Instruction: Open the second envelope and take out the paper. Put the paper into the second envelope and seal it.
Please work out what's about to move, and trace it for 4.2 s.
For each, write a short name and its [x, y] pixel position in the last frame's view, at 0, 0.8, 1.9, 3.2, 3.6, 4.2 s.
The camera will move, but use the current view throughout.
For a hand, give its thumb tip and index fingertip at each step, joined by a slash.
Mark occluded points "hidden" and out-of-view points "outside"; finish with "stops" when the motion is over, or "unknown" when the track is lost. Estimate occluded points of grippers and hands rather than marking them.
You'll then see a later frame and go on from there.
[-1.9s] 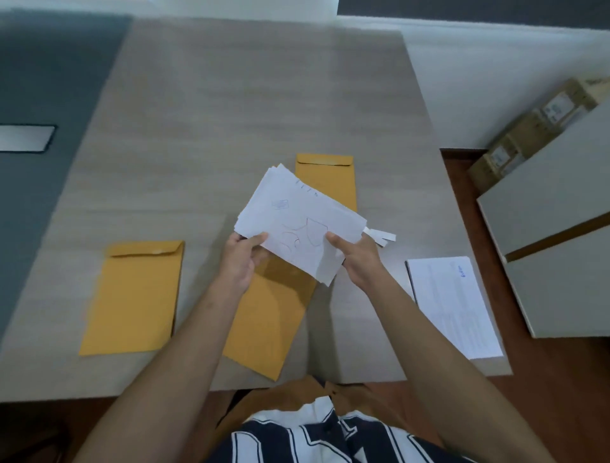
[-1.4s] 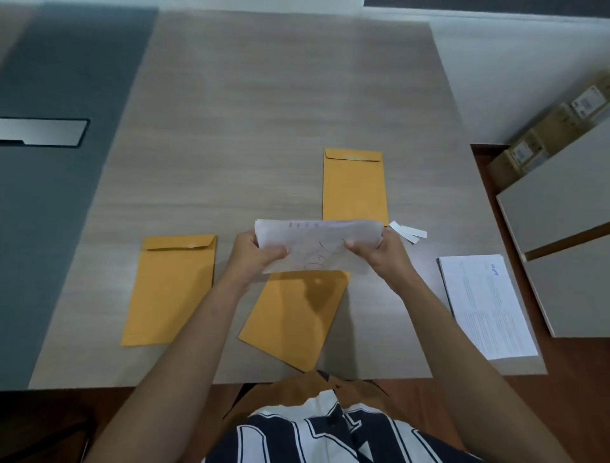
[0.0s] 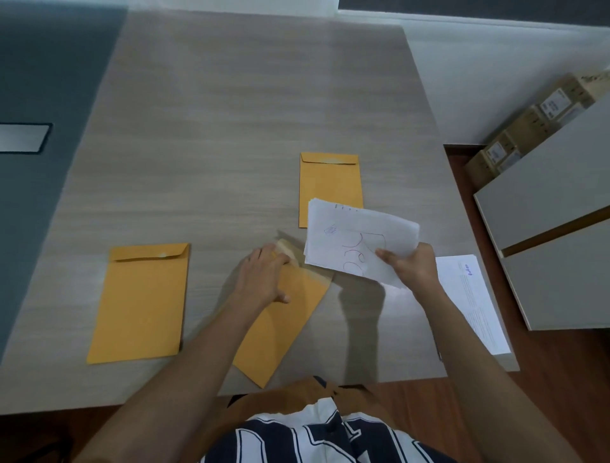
white papers with red drawing: [360, 242] [336, 260] [328, 264] [326, 282] hidden hidden
yellow envelope: [280, 315] [269, 317] [258, 308] [271, 295] [273, 294] [290, 305]
left hand: [291, 298]/[287, 258] [287, 303]/[294, 260] [302, 316]/[282, 246] [321, 322]/[314, 244] [323, 319]/[315, 245] [293, 281]/[283, 256]
right hand: [377, 251]/[391, 248] [353, 261]/[359, 251] [340, 260]/[345, 252] [321, 276]/[319, 284] [319, 273]/[313, 277] [306, 271]/[322, 237]

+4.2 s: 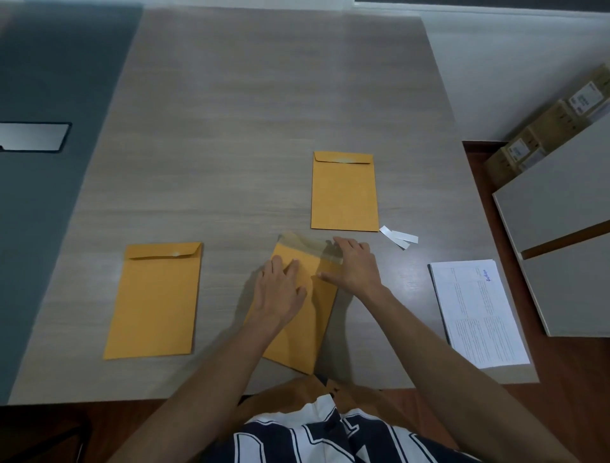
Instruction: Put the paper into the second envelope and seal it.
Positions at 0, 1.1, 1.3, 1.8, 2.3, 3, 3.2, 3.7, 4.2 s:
yellow envelope: [301, 307] [292, 313] [293, 314] [298, 316] [299, 316] [294, 314] [294, 313] [300, 314] [330, 286]
left hand: [305, 283]/[295, 258] [286, 286]/[288, 255] [284, 285]/[288, 254] [325, 301]/[324, 272] [298, 288]/[298, 264] [295, 269]/[285, 264] [298, 267]/[297, 245] [296, 268]/[289, 260] [310, 240]/[308, 234]
right hand: [318, 273]/[335, 239] [326, 299]/[317, 281] [346, 307]/[337, 290] [340, 302]/[334, 275] [345, 301]/[335, 273] [325, 274]/[335, 273] [321, 274]/[327, 258] [324, 277]/[331, 269] [347, 245]/[359, 238]

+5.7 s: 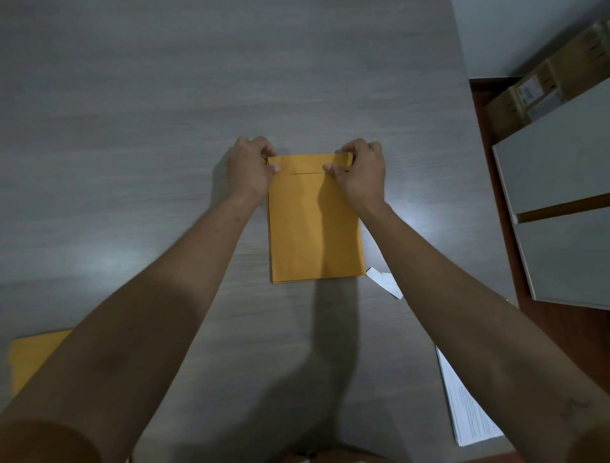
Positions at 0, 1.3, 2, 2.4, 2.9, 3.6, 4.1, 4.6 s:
yellow envelope: [36, 355] [36, 355] [36, 355] [36, 355] [36, 355] [36, 355] [36, 355] [86, 394]
left hand: [278, 167]/[274, 155] [309, 238]/[286, 165] [310, 257]/[285, 164] [323, 256]/[287, 165] [322, 255]/[295, 166] [320, 257]/[291, 167] [286, 277]/[239, 212] [120, 372]/[49, 349]
right hand: [325, 164]/[343, 150] [319, 223]/[324, 167] [333, 253]/[327, 166] [332, 252]/[327, 165] [332, 251]/[327, 165] [331, 252]/[329, 179] [311, 247]/[311, 213] [161, 350]/[161, 310]

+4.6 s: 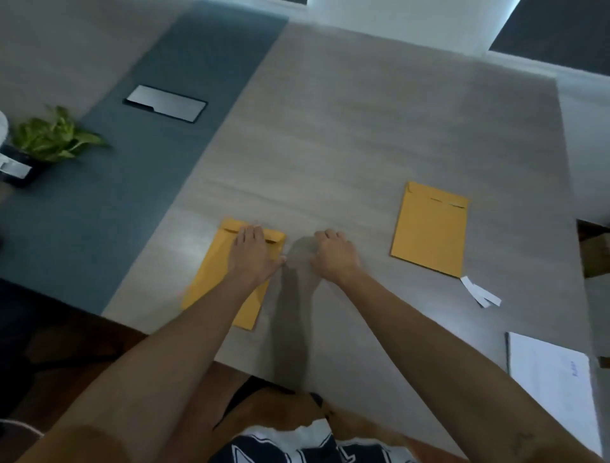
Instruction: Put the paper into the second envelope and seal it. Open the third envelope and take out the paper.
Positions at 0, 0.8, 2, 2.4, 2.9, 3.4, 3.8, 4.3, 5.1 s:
yellow envelope: [234, 274] [256, 278] [350, 325] [352, 330] stops
printed white papers with blue writing: [555, 389] [555, 389] [555, 389] [555, 389] [555, 389] [573, 412] stops
left hand: [286, 254]/[256, 223] [264, 285]/[241, 244] [433, 327]/[430, 308] [535, 397]/[503, 369] [545, 398]/[520, 374] [555, 403]/[530, 376] [558, 402]/[534, 379] [560, 404]/[534, 377] [558, 392]/[542, 376]
right hand: [312, 255]/[319, 234] [302, 234]/[301, 237] [484, 339]/[492, 337] [564, 401]/[607, 409] [552, 407]/[599, 416] stops

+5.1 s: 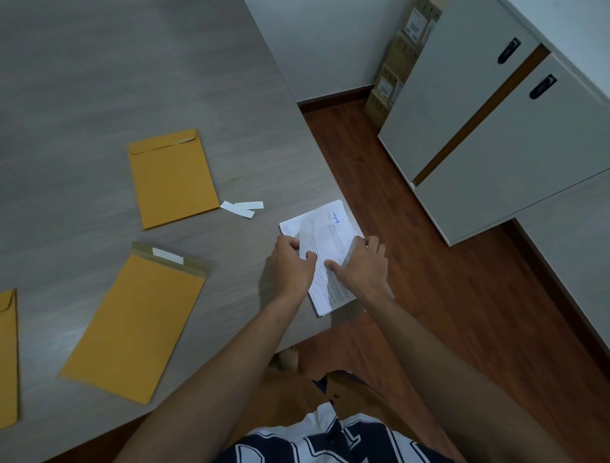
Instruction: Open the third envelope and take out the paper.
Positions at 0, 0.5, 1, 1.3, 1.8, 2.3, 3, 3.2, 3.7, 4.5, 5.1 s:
yellow envelope: [138, 324] [138, 324] [138, 324] [138, 324] [138, 324] [138, 324] [164, 325] [160, 329] [153, 330] [150, 329] [133, 328]
printed white papers with blue writing: [333, 251] [333, 246] [234, 216] [160, 228] [121, 269] [142, 297] [196, 221] [190, 231] [195, 241] [200, 238] [198, 250]
left hand: [311, 248]/[297, 244] [298, 238]/[294, 234] [205, 231]/[204, 222] [130, 252]/[126, 237] [68, 300]/[59, 283] [93, 316]/[91, 304] [165, 294]/[144, 256] [163, 297]/[141, 256] [160, 299]/[144, 261] [161, 299]/[149, 258] [179, 314]/[128, 250]
right hand: [325, 258]/[357, 239] [326, 254]/[355, 238] [270, 229]/[311, 216] [197, 247]/[211, 239] [162, 268]/[161, 254] [163, 305]/[182, 289] [215, 225]/[229, 215] [210, 227]/[220, 217] [211, 239]/[205, 228] [217, 233]/[210, 224] [210, 240]/[210, 231]

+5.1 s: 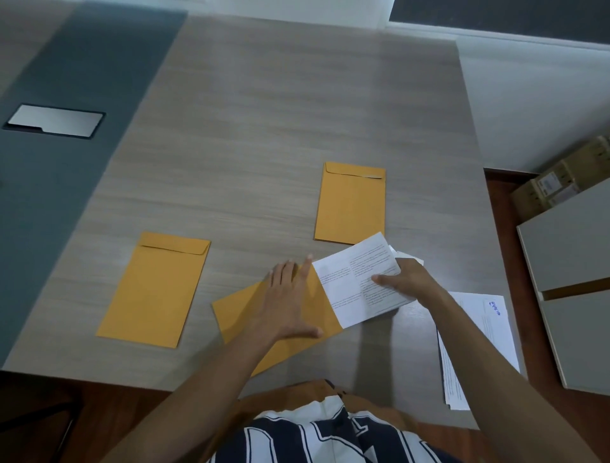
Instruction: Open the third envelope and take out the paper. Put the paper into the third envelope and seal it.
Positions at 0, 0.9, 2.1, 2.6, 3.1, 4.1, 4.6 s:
yellow envelope: [274, 319] [275, 312] [285, 305] [290, 303] [290, 304] stops
printed white papers with blue writing: [356, 281] [345, 292] [349, 293] [348, 295] hidden hidden hidden
left hand: [323, 331]/[308, 256] [325, 341]/[318, 264] [331, 340]/[329, 260] [335, 340]/[335, 260] [331, 339]/[331, 265] [330, 332]/[322, 280] [331, 332]/[322, 280]
right hand: [374, 278]/[374, 269] [360, 286]/[355, 282] [350, 289]/[346, 284] [349, 290]/[348, 290] [353, 286]/[349, 285] [344, 294]/[346, 283] [342, 294]/[346, 285]

